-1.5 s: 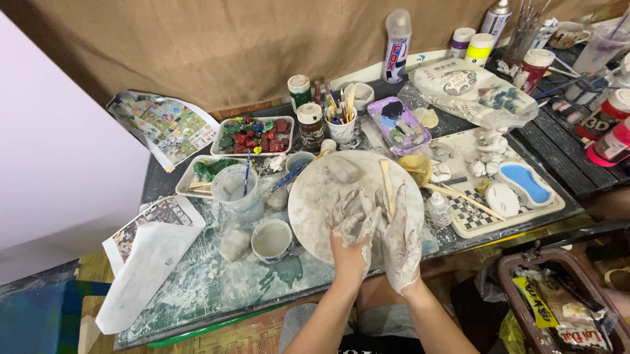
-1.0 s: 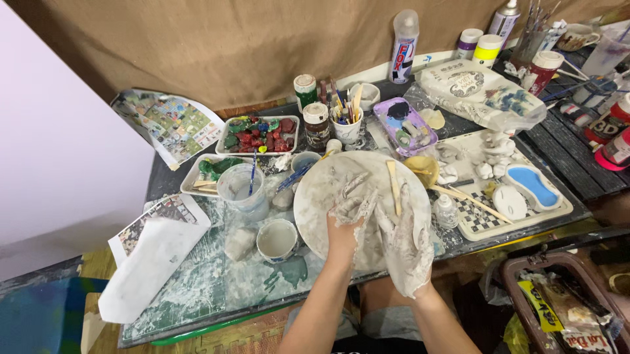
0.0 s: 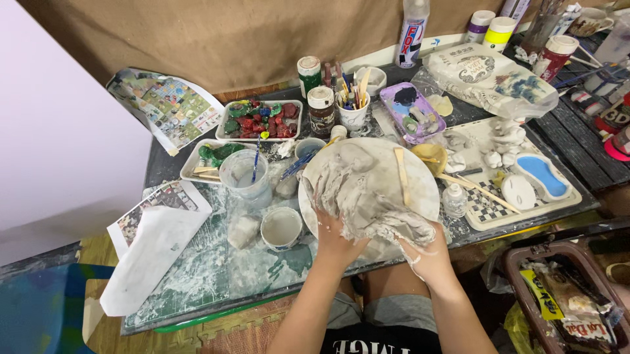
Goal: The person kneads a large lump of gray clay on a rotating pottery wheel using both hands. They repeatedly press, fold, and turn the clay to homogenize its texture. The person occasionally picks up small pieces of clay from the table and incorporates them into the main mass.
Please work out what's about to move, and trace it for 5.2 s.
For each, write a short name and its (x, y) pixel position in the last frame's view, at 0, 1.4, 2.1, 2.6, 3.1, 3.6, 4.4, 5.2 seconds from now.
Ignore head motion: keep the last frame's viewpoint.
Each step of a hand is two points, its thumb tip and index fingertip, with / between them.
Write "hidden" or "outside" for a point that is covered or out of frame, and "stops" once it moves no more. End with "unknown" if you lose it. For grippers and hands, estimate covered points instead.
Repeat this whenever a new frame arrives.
large gray clay lump: (360, 200) (366, 206) (363, 212) (363, 212) (361, 211) (359, 208) hidden hidden
left hand: (372, 235)/(352, 196) (370, 245)/(371, 215) (356, 250)/(357, 215) (346, 235)/(366, 212) (304, 226)/(323, 184) (325, 223)/(341, 194) (294, 203)/(320, 164) (337, 187)/(341, 165)
right hand: (393, 235)/(388, 217) (378, 252)/(379, 226) (382, 233)/(379, 209) (387, 244)/(367, 216) (376, 228)/(371, 201) (365, 253)/(364, 226) (374, 264)/(364, 246) (383, 259)/(369, 225)

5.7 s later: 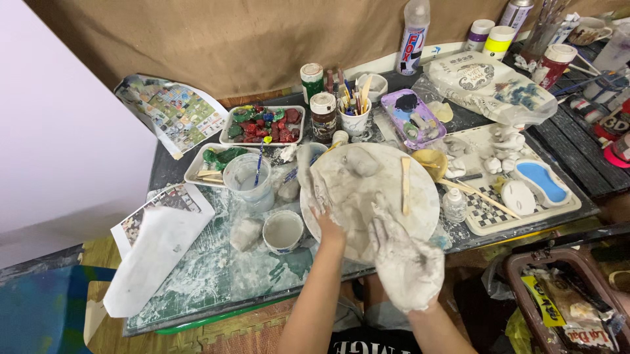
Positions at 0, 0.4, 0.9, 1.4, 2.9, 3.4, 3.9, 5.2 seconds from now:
large gray clay lump: hidden (378, 215) (369, 212) (363, 217) (368, 211) (368, 209) (368, 212) (361, 208)
left hand: (343, 189)/(330, 171) (388, 231)/(381, 204) (357, 215)/(349, 197) (351, 225)/(349, 201) (350, 218)/(345, 195) (375, 229)/(365, 187) (365, 212)/(360, 191) (339, 223)/(323, 190)
right hand: (422, 249)/(378, 217) (416, 228)/(390, 203) (416, 243)/(384, 209) (378, 264)/(374, 224) (397, 268)/(396, 230) (394, 280)/(383, 242) (392, 281)/(378, 244) (413, 246)/(426, 204)

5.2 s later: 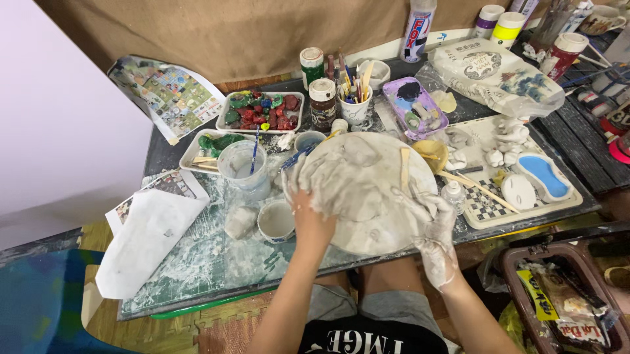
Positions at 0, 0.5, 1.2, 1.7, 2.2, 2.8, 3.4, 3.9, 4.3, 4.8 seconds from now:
large gray clay lump: (358, 200) (360, 209) (360, 207) (361, 205) (359, 206) (351, 206) stops
left hand: (335, 214)/(320, 181) (363, 239)/(363, 206) (344, 244)/(338, 214) (340, 239)/(337, 217) (339, 239)/(334, 215) (332, 224)/(319, 196) (326, 224)/(325, 197) (328, 216)/(318, 194) (334, 224)/(331, 198) (338, 224)/(330, 202)
right hand: (408, 240)/(423, 197) (384, 246)/(381, 219) (385, 244)/(383, 217) (393, 232)/(389, 209) (382, 236)/(374, 205) (378, 230)/(369, 210) (372, 237)/(359, 203) (367, 216)/(361, 196) (381, 222)/(374, 202) (368, 217)/(357, 195)

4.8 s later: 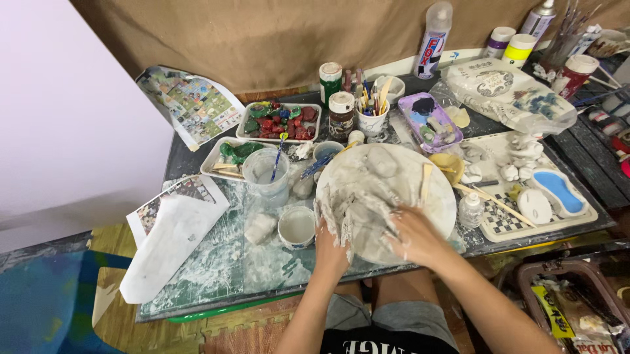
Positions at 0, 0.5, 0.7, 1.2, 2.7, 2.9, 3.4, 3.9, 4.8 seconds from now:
left hand: (355, 230)/(348, 208) (352, 227)/(348, 201) (352, 227)/(349, 203) (352, 223)/(346, 205) (351, 219)/(349, 198) (351, 220)/(348, 198) (353, 218)/(342, 195) (345, 225)/(346, 209) (342, 221)/(346, 204)
right hand: (384, 225)/(374, 202) (381, 230)/(378, 209) (379, 222)/(375, 199) (391, 228)/(389, 205) (405, 244)/(395, 213) (411, 237)/(404, 208) (412, 224)/(412, 204) (396, 210)/(405, 190) (401, 244)/(394, 217)

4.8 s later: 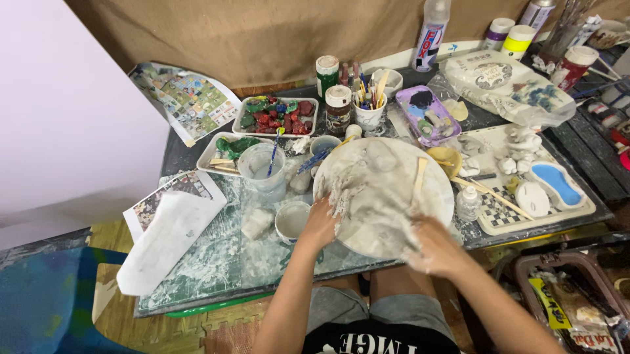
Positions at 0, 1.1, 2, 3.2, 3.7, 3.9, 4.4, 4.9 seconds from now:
large gray clay lump: (370, 204) (373, 205) (372, 207) (387, 209) (386, 216) (384, 217) (375, 212) (376, 213)
left hand: (340, 216)/(344, 199) (340, 218)/(343, 202) (345, 215)/(349, 202) (376, 235)/(363, 204) (382, 221)/(375, 203) (382, 212)/(379, 195) (347, 200)/(333, 186) (361, 224)/(357, 199)
right hand: (398, 239)/(391, 212) (406, 226)/(397, 202) (400, 234)/(393, 203) (407, 236)/(413, 196) (382, 260)/(390, 211) (381, 262)/(387, 212) (386, 258)/(386, 215) (387, 286)/(374, 234)

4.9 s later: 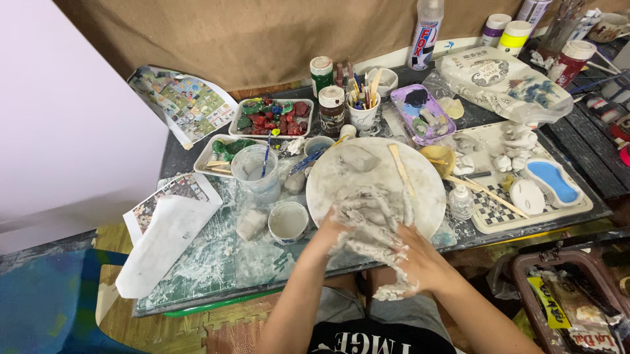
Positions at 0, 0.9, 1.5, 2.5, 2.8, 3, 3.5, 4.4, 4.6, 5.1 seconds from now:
large gray clay lump: (369, 214) (371, 210) (378, 212) (386, 216) (383, 222) (388, 222) (390, 219) (393, 216) (392, 220) (384, 223)
left hand: (356, 225)/(352, 200) (355, 210)/(353, 187) (369, 222)/(362, 195) (383, 232)/(378, 199) (387, 234)/(385, 205) (384, 238)/(378, 206) (372, 249)/(389, 229) (367, 233)/(384, 225) (363, 234)/(379, 223) (404, 239)/(392, 213)
right hand: (378, 288)/(365, 235) (377, 279)/(369, 230) (387, 246)/(414, 209) (403, 242)/(418, 194) (398, 247)/(410, 198) (457, 246)/(433, 187) (402, 242)/(422, 190) (405, 234)/(417, 186) (439, 223)/(420, 180) (468, 234)/(430, 180)

